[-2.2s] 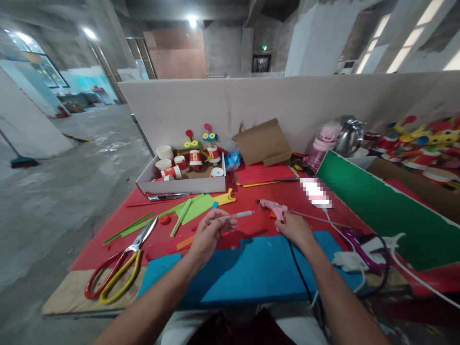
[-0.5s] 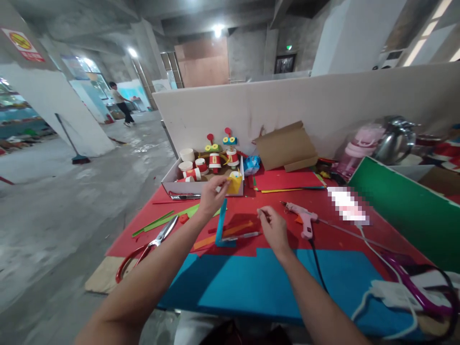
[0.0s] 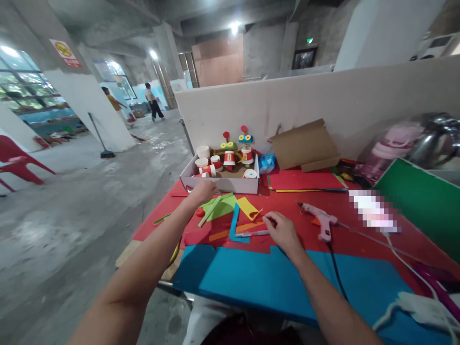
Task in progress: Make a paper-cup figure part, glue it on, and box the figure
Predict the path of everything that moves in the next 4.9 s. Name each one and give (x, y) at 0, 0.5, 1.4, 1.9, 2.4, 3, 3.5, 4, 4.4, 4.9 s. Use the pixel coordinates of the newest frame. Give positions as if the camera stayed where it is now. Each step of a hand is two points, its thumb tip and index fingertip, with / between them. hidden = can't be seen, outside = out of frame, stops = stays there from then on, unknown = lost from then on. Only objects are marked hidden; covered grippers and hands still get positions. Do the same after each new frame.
long lime green paper strip: (219, 200) (206, 207) (269, 234) (273, 237) (278, 246) (280, 247) (285, 233) (285, 239) stops
short pale green paper strip: (209, 212) (205, 215) (268, 217) (272, 218) (268, 221) (267, 222) (283, 211) (277, 214) stops
blue paper scrap: (234, 224) (234, 224) (234, 224) (234, 224) (234, 224) (234, 224) (234, 224) (240, 213) (234, 204) (235, 226)
left hand: (218, 190)/(217, 196) (217, 209)/(216, 208) (275, 204)/(272, 204) (278, 210)/(269, 214) (271, 210)/(264, 219) (270, 209)/(267, 216) (236, 209)/(231, 213) (233, 217)/(236, 214) (226, 212)/(232, 208) (226, 227)/(224, 231)
right hand: (265, 217)/(264, 223) (264, 216)/(264, 223) (266, 217)/(265, 214) (268, 214)/(265, 214) (263, 219)/(262, 216) (263, 219)/(263, 217) (275, 206)/(278, 211) (270, 212)/(273, 209) stops

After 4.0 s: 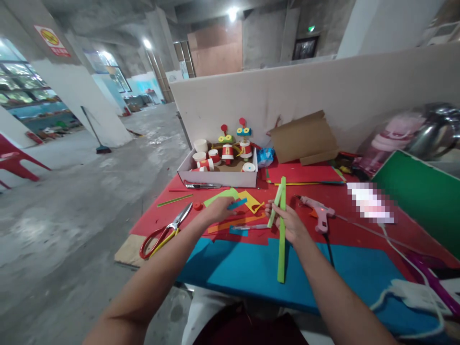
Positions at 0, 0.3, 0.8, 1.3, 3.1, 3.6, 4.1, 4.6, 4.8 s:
short pale green paper strip: (275, 206) (278, 205) (278, 207) (276, 207) (275, 208) (279, 206) (280, 202) (282, 190) (283, 186)
lime green paper sheet: (221, 196) (221, 196) (221, 196) (221, 196) (225, 210) (237, 204) (258, 194) (287, 207) (294, 218)
blue paper scrap: (237, 205) (231, 197) (232, 218) (251, 213) stops
orange paper strip: (235, 223) (235, 223) (235, 223) (238, 214) (235, 191) (239, 180) (244, 167) (254, 183) (256, 183)
wide red paper strip: hidden hidden hidden (200, 246) (218, 194) (231, 185) (248, 172) (264, 196) (263, 204)
left hand: (231, 210)/(234, 208) (224, 205)/(229, 201) (224, 219)/(222, 224) (216, 228)/(212, 226) (222, 206)/(223, 200) unknown
right hand: (267, 204)/(270, 202) (270, 203)/(273, 202) (269, 203)/(272, 202) (269, 204)/(271, 203) (268, 204)/(271, 206) (272, 201)/(274, 204) (272, 199)/(271, 203) (279, 196)/(273, 204) (273, 207)/(271, 204)

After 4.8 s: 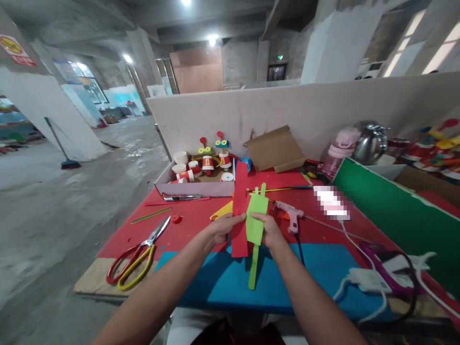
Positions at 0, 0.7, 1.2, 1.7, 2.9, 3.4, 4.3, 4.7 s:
long lime green paper strip: (257, 240) (256, 237) (262, 231) (266, 230) (250, 238) (250, 237) (253, 237) (261, 230)
lime green paper sheet: (256, 218) (259, 215) (269, 207) (275, 204) (232, 231) (255, 208) (261, 204) (271, 204)
yellow paper scrap with cutout: (223, 211) (223, 211) (223, 211) (225, 206) (213, 210) (229, 210) (236, 215) (250, 223)
orange paper strip: (233, 190) (240, 189) (254, 191) (263, 192) (239, 196) (237, 191) (240, 191) (252, 191)
wide red paper strip: (240, 210) (244, 216) (257, 217) (265, 217) (247, 224) (249, 226) (250, 222) (261, 212)
left hand: (249, 215)/(248, 218) (248, 212)/(248, 212) (244, 214)/(248, 218) (219, 207)/(220, 207) (227, 217)/(227, 213) (237, 217)/(238, 212) (242, 218)/(243, 226) (222, 211)/(221, 214)
right hand: (249, 212)/(247, 209) (251, 202)/(245, 208) (253, 205)/(255, 205) (262, 202)/(261, 200) (242, 210)/(241, 208) (243, 208)/(240, 208) (247, 207)/(243, 209) (252, 208)/(255, 203)

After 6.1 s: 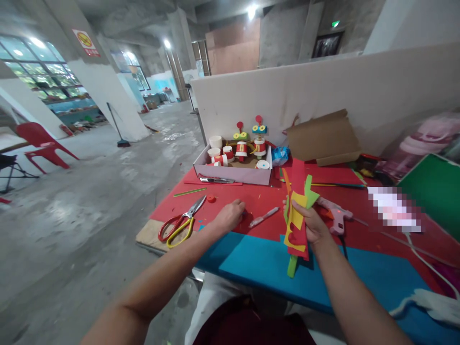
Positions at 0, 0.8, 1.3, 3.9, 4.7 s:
long lime green paper strip: (300, 227) (298, 228) (297, 229) hidden (302, 213)
lime green paper sheet: (310, 199) (309, 199) (307, 199) hidden (320, 199)
yellow paper scrap with cutout: (296, 219) (295, 220) (293, 219) hidden (310, 202)
orange paper strip: (287, 182) (286, 185) (282, 184) hidden (298, 183)
left hand: (239, 214)/(244, 214) (197, 184)/(197, 186) unknown

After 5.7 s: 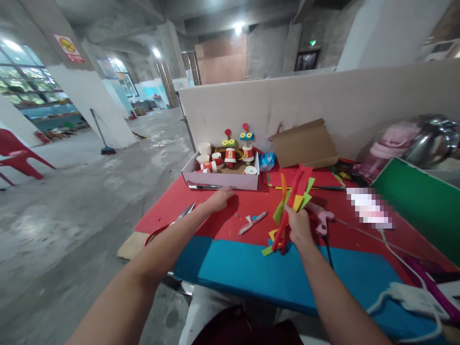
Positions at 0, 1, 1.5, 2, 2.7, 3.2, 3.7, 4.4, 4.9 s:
lime green paper sheet: (305, 201) (301, 201) (299, 200) (299, 200) (297, 200) stops
blue paper scrap: hidden hidden (236, 223) (237, 220) (142, 339) outside stops
orange paper strip: (284, 187) (279, 188) (277, 189) stops
left hand: (224, 200)/(238, 196) (218, 208)/(222, 205) (228, 216)/(228, 210) (232, 219)/(236, 220) (155, 302)/(164, 295) (222, 223)/(234, 220) (219, 232)/(222, 225) (229, 225)/(228, 231) (199, 252)/(198, 256)

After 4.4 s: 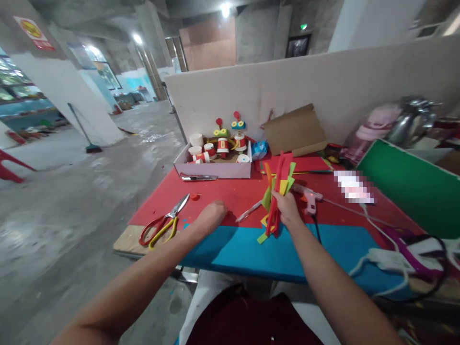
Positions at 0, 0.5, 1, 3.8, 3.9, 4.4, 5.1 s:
long lime green paper strip: (277, 202) (277, 203) (278, 203) (290, 180) (280, 202) stops
wide red paper strip: (277, 195) (276, 195) (276, 196) (281, 177) (278, 195) stops
left hand: (226, 212)/(225, 217) (197, 237)/(197, 241) unknown

